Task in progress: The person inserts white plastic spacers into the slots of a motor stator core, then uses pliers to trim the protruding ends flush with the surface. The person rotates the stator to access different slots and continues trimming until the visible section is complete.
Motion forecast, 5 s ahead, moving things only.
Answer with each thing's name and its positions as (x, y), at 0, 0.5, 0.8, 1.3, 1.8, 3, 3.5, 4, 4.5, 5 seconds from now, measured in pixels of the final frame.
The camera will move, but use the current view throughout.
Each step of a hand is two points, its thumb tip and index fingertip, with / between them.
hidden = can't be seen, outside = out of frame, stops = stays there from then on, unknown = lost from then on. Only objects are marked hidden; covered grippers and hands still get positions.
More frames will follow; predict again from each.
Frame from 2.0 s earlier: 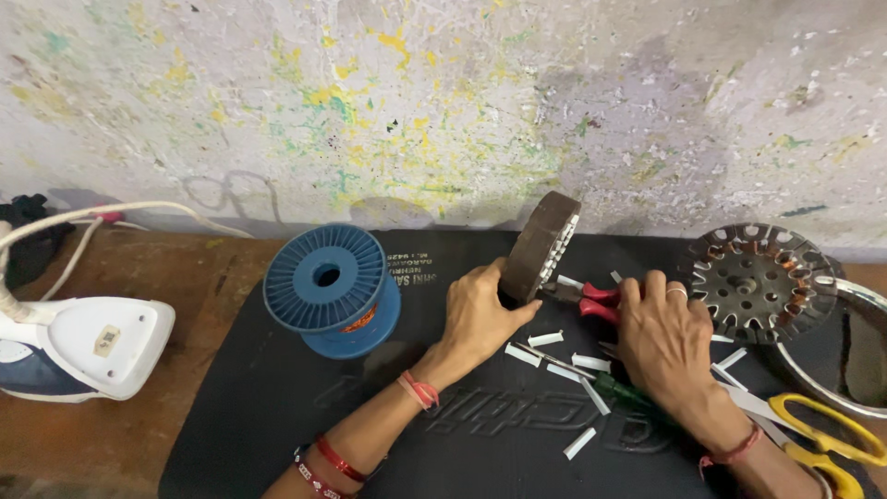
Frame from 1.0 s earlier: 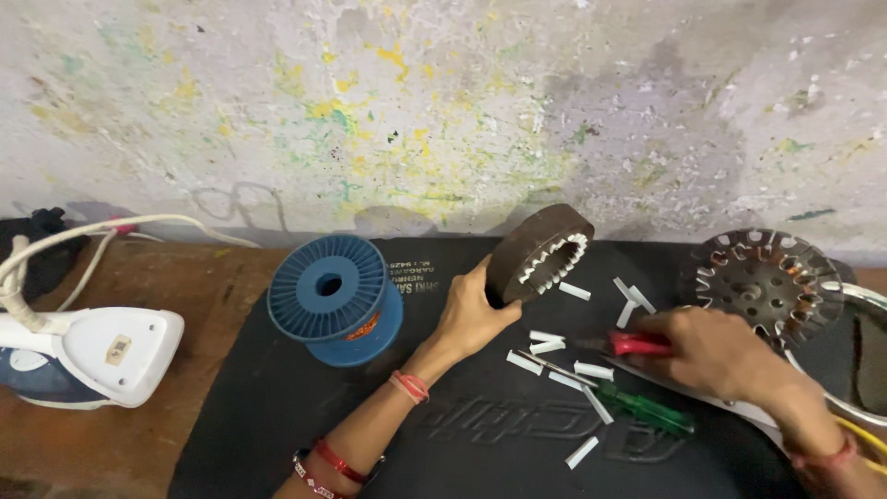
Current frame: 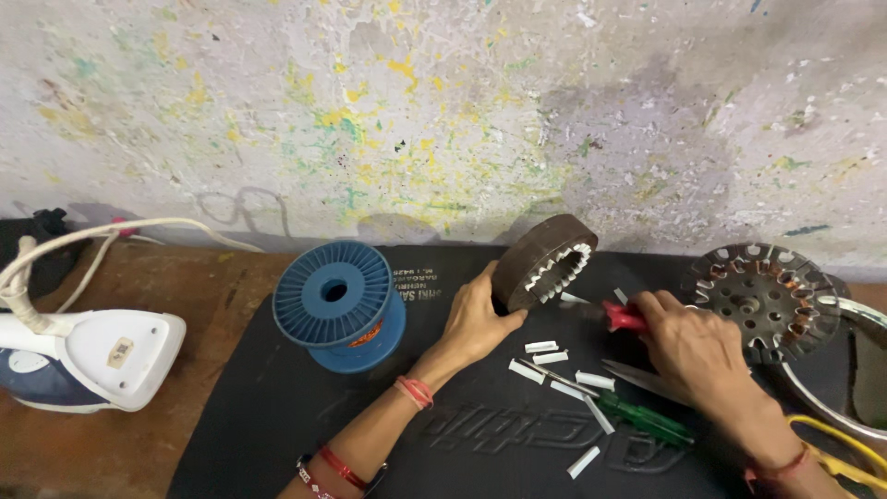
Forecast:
red-handled pliers: (617, 317) (609, 311) (602, 305) (602, 307) (600, 319) (595, 326) (647, 326) (592, 310) (600, 341) (622, 339)
left hand: (525, 311)/(515, 270) (535, 313)/(513, 274) (536, 312)/(515, 280) (539, 312)/(515, 280) (539, 314)/(516, 284) (537, 314)/(528, 287) (533, 308)/(523, 293) (532, 315)/(522, 289) (519, 323)/(520, 271) (509, 285)/(517, 270)
right hand: (647, 326)/(642, 308) (638, 315)/(639, 301) (632, 312)/(632, 296) (632, 317)/(636, 303) (619, 332)/(635, 320) (606, 340)/(633, 336) (643, 339)/(663, 333) (595, 320)/(614, 315) (604, 337)/(614, 325) (557, 307)/(568, 299)

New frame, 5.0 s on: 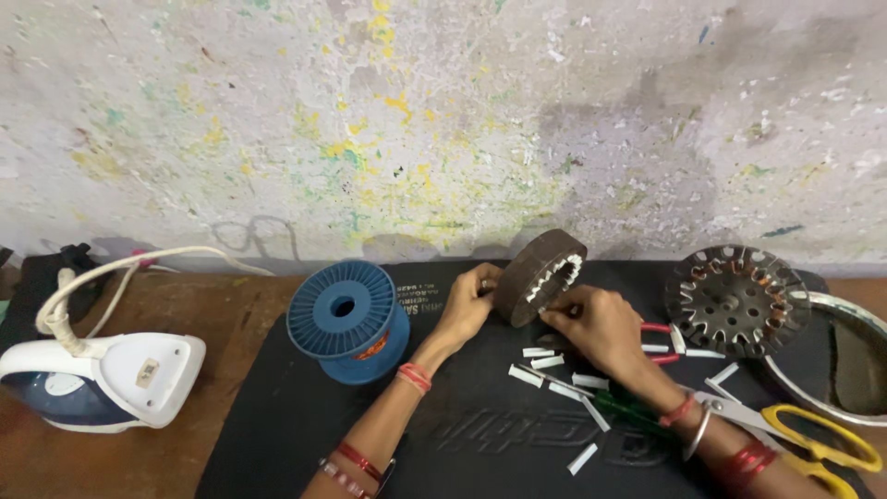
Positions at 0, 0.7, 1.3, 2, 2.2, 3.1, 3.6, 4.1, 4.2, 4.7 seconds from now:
red-handled pliers: (617, 342) (617, 342) (617, 342) (617, 342) (617, 342) (617, 342) (617, 342) (617, 342) (617, 342) (597, 344)
left hand: (503, 297)/(510, 282) (499, 289)/(504, 280) (504, 291)/(504, 283) (503, 294)/(503, 288) (505, 296)/(504, 287) (503, 300)/(504, 293) (504, 298)/(502, 295) (504, 298)/(503, 295) (504, 298)/(504, 293) (502, 319)/(514, 279)
right hand: (548, 315)/(558, 307) (542, 319)/(551, 312) (544, 318)/(547, 307) (550, 316)/(552, 307) (549, 317)/(552, 308) (549, 315)/(551, 307) (545, 318)/(546, 310) (547, 318)/(547, 310) (547, 320)/(548, 312) (589, 349)/(585, 319)

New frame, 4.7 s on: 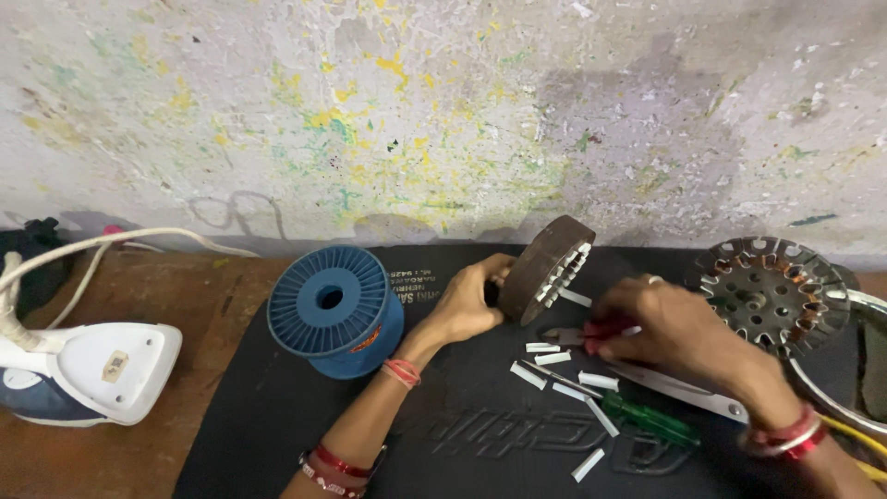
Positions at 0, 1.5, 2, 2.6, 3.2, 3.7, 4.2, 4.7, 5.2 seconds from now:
red-handled pliers: (606, 337) (608, 312) (605, 313) (604, 316) (597, 326) stops
left hand: (506, 311)/(520, 267) (536, 319)/(519, 285) (536, 316)/(522, 287) (538, 315)/(517, 292) (535, 316)/(521, 283) (533, 315)/(522, 290) (534, 315)/(521, 287) stops
right hand: (601, 345)/(597, 313) (638, 326)/(635, 306) (632, 330)/(638, 315) (630, 331)/(634, 317) (627, 336)/(632, 327) (622, 334)/(628, 334) (615, 340)/(630, 341) (624, 350)/(629, 322) (611, 343)/(612, 311)

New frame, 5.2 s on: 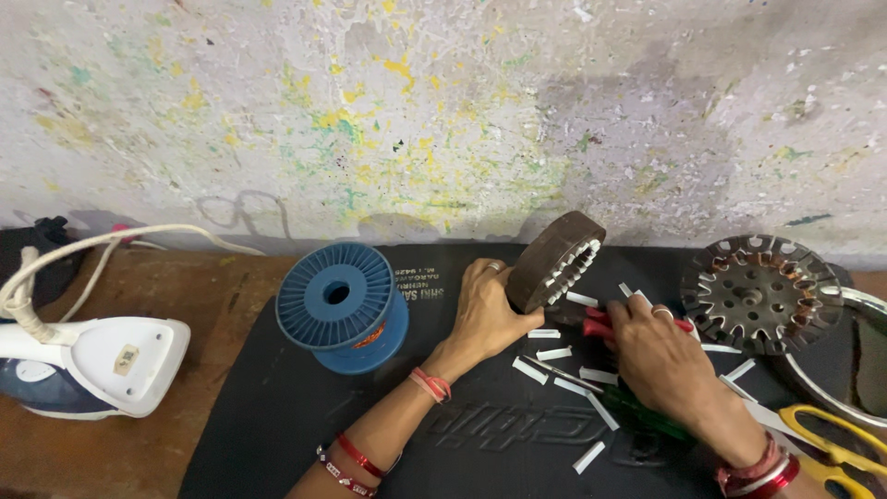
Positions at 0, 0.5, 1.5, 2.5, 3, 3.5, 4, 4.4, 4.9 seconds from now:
left hand: (539, 309)/(525, 278) (542, 310)/(525, 279) (511, 291)/(515, 280) (514, 290)/(515, 278) (515, 291)/(515, 277) (519, 292)/(522, 281) (514, 286)/(519, 268) (554, 303)/(529, 242) (551, 306)/(545, 277)
right hand: (616, 340)/(617, 308) (637, 336)/(638, 318) (637, 331)/(641, 313) (643, 328)/(649, 312) (641, 329)/(646, 311) (639, 338)/(646, 317) (638, 334)/(641, 311) (633, 346)/(640, 324) (636, 340)/(636, 317)

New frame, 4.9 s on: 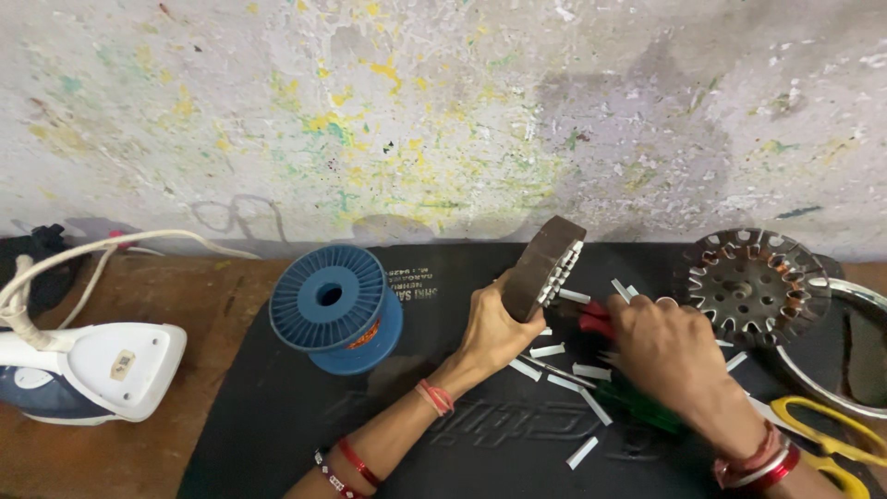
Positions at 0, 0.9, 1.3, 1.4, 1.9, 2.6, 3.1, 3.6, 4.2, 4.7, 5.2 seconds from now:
red-handled pliers: (595, 317) (616, 316) (609, 317) (610, 319) (605, 329) (626, 335) (626, 335) (626, 335) (611, 333) (611, 334) (619, 309)
white plastic spacer: (542, 331) (542, 331) (542, 331) (513, 324) (509, 321) (509, 321) (509, 321) (509, 321) hidden hidden hidden
left hand: (539, 305)/(533, 277) (532, 326)/(519, 288) (525, 327)/(508, 281) (510, 318)/(510, 282) (504, 292)/(507, 280) (502, 297)/(507, 284) (488, 299)/(507, 284) (502, 306)/(509, 280) (534, 319)/(523, 294) (532, 326)/(522, 294) (544, 331)/(526, 290)
right hand: (623, 338)/(624, 315) (612, 326)/(630, 318) (634, 333)/(630, 318) (638, 335)/(631, 317) (628, 347)/(624, 316) (547, 311)/(554, 303) (553, 304)/(556, 296) (553, 296)/(553, 292) (599, 340)/(600, 297) (633, 352)/(624, 317) (623, 319)/(639, 311)

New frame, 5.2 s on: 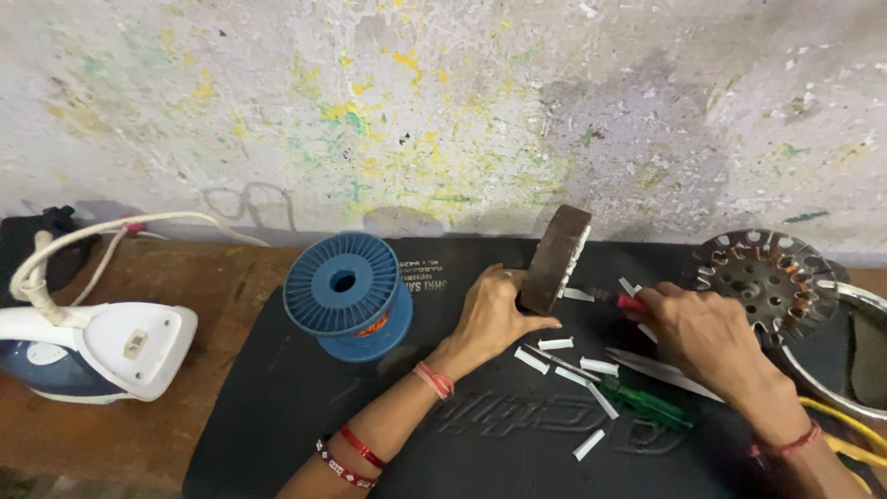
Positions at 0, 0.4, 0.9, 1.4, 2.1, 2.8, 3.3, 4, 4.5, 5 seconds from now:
dark motor stator core with white slot inserts: (556, 258) (548, 253) (527, 248) (529, 249) (558, 261) (556, 263) (562, 264) (558, 265) (562, 267) (557, 262)
red-handled pliers: (631, 305) (620, 299) (616, 299) (613, 296) (615, 308) (608, 313) (611, 314) (610, 309) (612, 309) (635, 316)
left hand: (557, 325)/(539, 284) (560, 316)/(540, 287) (554, 304)/(535, 283) (555, 304)/(536, 281) (555, 315)/(549, 286) (554, 307)/(540, 291) (549, 305)/(537, 290) stops
right hand: (637, 314)/(652, 307) (651, 321)/(639, 286) (650, 319)/(638, 276) (651, 335)/(633, 278) (644, 329)/(645, 308) (635, 326)/(637, 316) (636, 322)/(640, 315) (640, 313)/(647, 315) (643, 311)/(645, 307) (666, 331)/(669, 324)

